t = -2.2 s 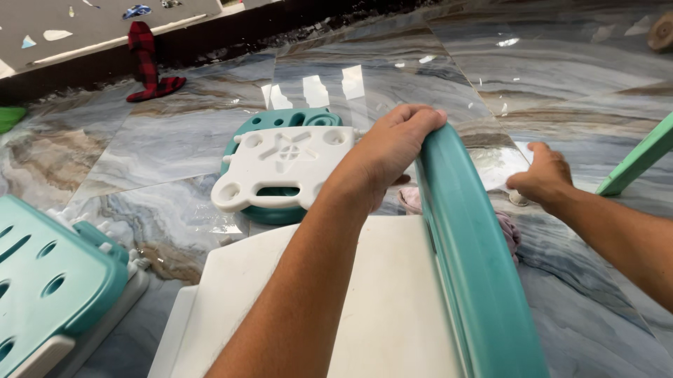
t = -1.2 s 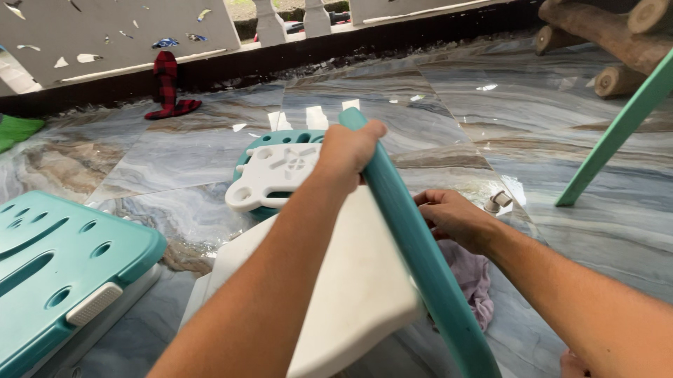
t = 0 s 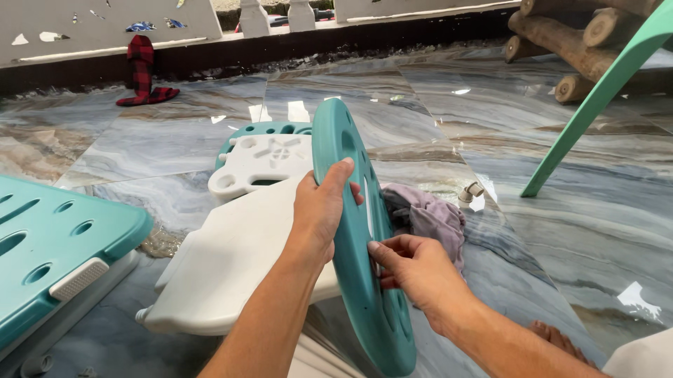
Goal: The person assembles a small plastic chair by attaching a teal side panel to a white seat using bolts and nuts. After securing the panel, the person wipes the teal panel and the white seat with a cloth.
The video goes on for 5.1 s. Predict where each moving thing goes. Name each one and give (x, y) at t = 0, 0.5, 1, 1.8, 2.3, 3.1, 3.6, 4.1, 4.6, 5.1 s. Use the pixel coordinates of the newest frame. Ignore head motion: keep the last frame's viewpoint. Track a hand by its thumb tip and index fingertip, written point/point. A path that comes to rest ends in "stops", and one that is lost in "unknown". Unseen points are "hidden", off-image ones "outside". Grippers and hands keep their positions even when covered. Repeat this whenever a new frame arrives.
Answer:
teal plastic side panel: (360, 236) (359, 236) (372, 231) (412, 203) (389, 187) (376, 178) (366, 181) (368, 188) stops
white plastic seat panel: (247, 257) (232, 261) (245, 253) (258, 187) (271, 168) (261, 158) (254, 162) (251, 161) (246, 161) (251, 158)
left hand: (347, 162)/(349, 176) (350, 152)/(352, 168) (362, 142)/(363, 157) (400, 166)/(362, 130) (298, 181)/(235, 212) (275, 174)/(230, 198) (269, 174)/(227, 200) (270, 172)/(224, 194) (268, 170)/(215, 196) (268, 168)/(207, 177)
right hand: (373, 245)/(371, 255) (375, 253)/(372, 251) (390, 234)/(386, 242) (390, 214)/(409, 208) (378, 198)/(379, 192) (374, 191)/(380, 181) (368, 182)/(365, 190) (373, 181)/(371, 196) (369, 187)/(368, 183) (369, 179)/(366, 187)

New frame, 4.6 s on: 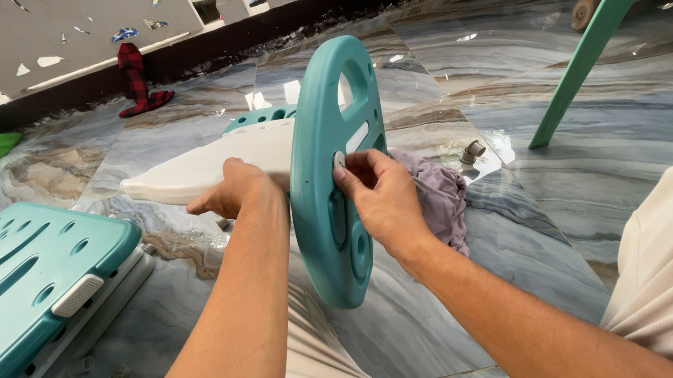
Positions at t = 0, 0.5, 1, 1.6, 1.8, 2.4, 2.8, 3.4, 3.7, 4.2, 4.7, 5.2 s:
teal plastic side panel: (334, 170) (335, 171) (335, 172) (336, 173) (337, 173) (331, 173) (331, 173) (335, 173) (338, 173) (351, 180) (350, 174) (385, 165)
white plastic seat panel: (216, 163) (220, 159) (219, 147) (219, 152) (223, 150) (219, 154) (218, 157) (220, 156) (218, 156) (230, 150) (245, 119) (216, 136)
grey plastic nut: (340, 162) (338, 166) (341, 177) (340, 177) (342, 177) (339, 179) (341, 181) (341, 179) (349, 170) (364, 154) (379, 137) hidden
left hand: (238, 168)/(192, 203) (239, 166)/(181, 185) (267, 155)/(269, 158) (282, 187)/(272, 163) (281, 189)/(273, 162) (279, 189)/(272, 165) (279, 192)/(270, 168) (283, 185)/(275, 165) (282, 186)/(273, 164) (278, 186)/(286, 159) (269, 148)/(254, 125) (209, 138)/(189, 127)
right hand: (335, 171)/(338, 165) (334, 162)/(337, 170) (343, 161)/(346, 164) (343, 172)/(351, 164) (335, 173)/(341, 172) (326, 186)/(334, 159) (337, 198)/(337, 173) (338, 179)/(343, 171) (369, 175)/(364, 164) (317, 93)/(344, 117) (338, 103)/(354, 116) (374, 131)/(379, 138)

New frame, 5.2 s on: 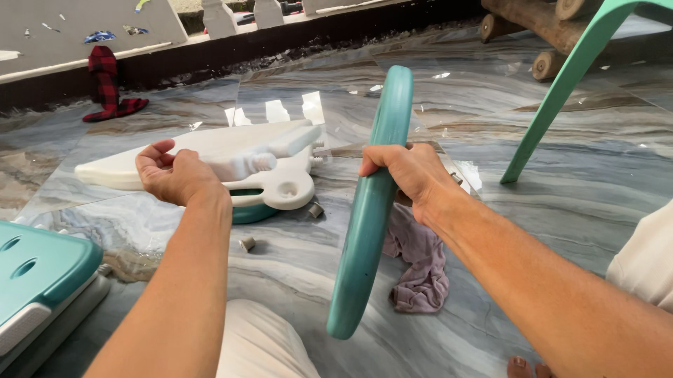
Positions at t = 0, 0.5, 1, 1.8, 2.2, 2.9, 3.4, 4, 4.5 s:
teal plastic side panel: (373, 200) (365, 193) (362, 167) (355, 171) (345, 177) (342, 162) (347, 162) (338, 164) (338, 167)
white plastic seat panel: (200, 155) (210, 159) (232, 165) stops
lilac cloth: (419, 260) (419, 260) (419, 260) (419, 260) (419, 260) (419, 260) (419, 260) (419, 260) (416, 234)
grey plastic nut: hidden hidden hidden hidden (408, 154) (439, 180) (450, 189) (455, 195) (454, 198)
left hand: (192, 157)/(172, 144) (205, 155)/(190, 142) (261, 181)/(236, 176) (355, 112)/(358, 128) (357, 118)/(352, 129) (351, 110)/(346, 122) (358, 109)/(351, 121) (341, 111)/(336, 124) (335, 111)/(334, 125)
right hand: (365, 166)/(369, 172) (363, 174)/(366, 176) (351, 168)/(353, 173) (338, 167)/(344, 165) (406, 144)/(394, 142) (462, 207)/(467, 207) (450, 199)/(458, 196) (461, 200)/(465, 197) (404, 225)/(415, 212)

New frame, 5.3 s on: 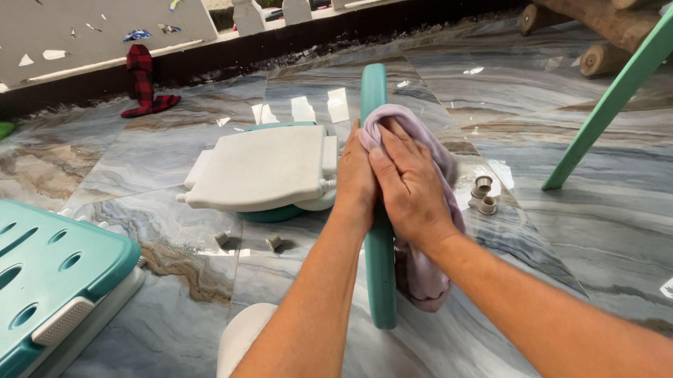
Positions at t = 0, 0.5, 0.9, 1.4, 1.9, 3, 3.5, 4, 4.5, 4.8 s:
teal plastic side panel: (379, 200) (390, 208) (365, 209) (367, 213) (357, 212) (357, 215) (367, 212) (368, 209) stops
lilac cloth: (433, 205) (421, 161) (393, 205) (413, 186) (408, 226) (407, 239) (457, 234) (427, 232) (465, 232) (425, 254)
left hand: (356, 129)/(364, 117) (370, 138)/(373, 127) (364, 118)/(342, 121) (363, 140)/(344, 122) (350, 144)/(332, 126) (350, 145)/(333, 129) (351, 145)/(333, 128) (351, 143)/(328, 125) (354, 146)/(337, 132) (366, 144)/(347, 122)
right hand: (378, 149)/(377, 122) (391, 67)/(378, 74) (384, 174)/(371, 173) (366, 175)/(365, 156) (390, 167)/(377, 160) (388, 201)/(392, 177) (439, 161)/(447, 167) (405, 194)/(418, 182) (432, 171)/(457, 172) (388, 205)/(389, 195)

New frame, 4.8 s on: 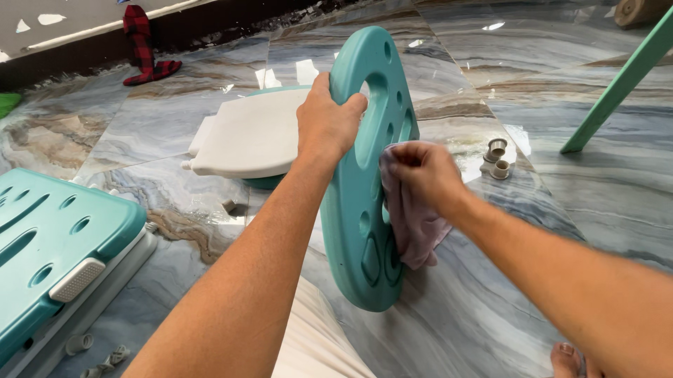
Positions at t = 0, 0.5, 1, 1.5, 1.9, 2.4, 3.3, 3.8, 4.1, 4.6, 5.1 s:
teal plastic side panel: (368, 170) (368, 169) (367, 171) (362, 171) (360, 169) (368, 173) (377, 179) (376, 189) stops
lilac cloth: (413, 210) (427, 197) (423, 176) (413, 177) (412, 184) (423, 204) (441, 181) (444, 156) (443, 152) (437, 151) (446, 172)
left hand: (359, 102)/(339, 80) (359, 102)/(336, 81) (357, 104)/(341, 87) (357, 103)/(339, 85) (355, 103)/(336, 85) (353, 106)/(337, 89) (372, 120)/(357, 90) (369, 124)/(355, 98) (365, 123)/(351, 98) (361, 123)/(348, 106) (355, 121)/(340, 104)
right hand: (386, 168)/(387, 158) (423, 144)/(428, 137) (392, 203)/(376, 169) (399, 212)/(368, 173) (404, 196)/(366, 156) (426, 158)/(415, 148) (433, 120)/(426, 116) (420, 97)/(422, 63) (418, 74)/(417, 57) (414, 95)/(406, 65) (401, 169)/(409, 137)

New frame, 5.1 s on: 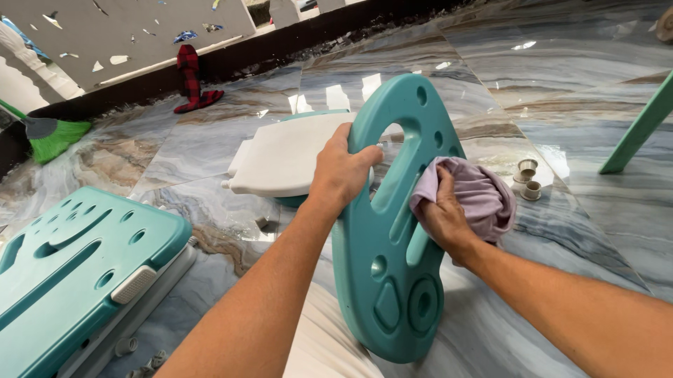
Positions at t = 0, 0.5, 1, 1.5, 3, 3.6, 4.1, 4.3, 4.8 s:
teal plastic side panel: (395, 218) (398, 216) (395, 216) (394, 198) (393, 198) (394, 207) (398, 193) stops
lilac cloth: (471, 200) (482, 220) (474, 248) (474, 240) (477, 246) (463, 247) (459, 259) (456, 273) (446, 253)
left hand: (377, 154)/(363, 136) (376, 157)/(362, 135) (368, 155)/(352, 134) (363, 140)/(346, 119) (362, 150)/(348, 127) (365, 149)/(351, 132) (373, 141)/(356, 123) (372, 141)/(353, 120) (371, 139)/(348, 123)
right hand: (424, 196)/(432, 164) (432, 188)/(429, 163) (414, 271)/(409, 236) (457, 187)/(446, 184) (453, 187)/(457, 181) (430, 211)/(429, 212) (386, 263)/(381, 247) (391, 258)/(379, 256) (388, 244)/(390, 222)

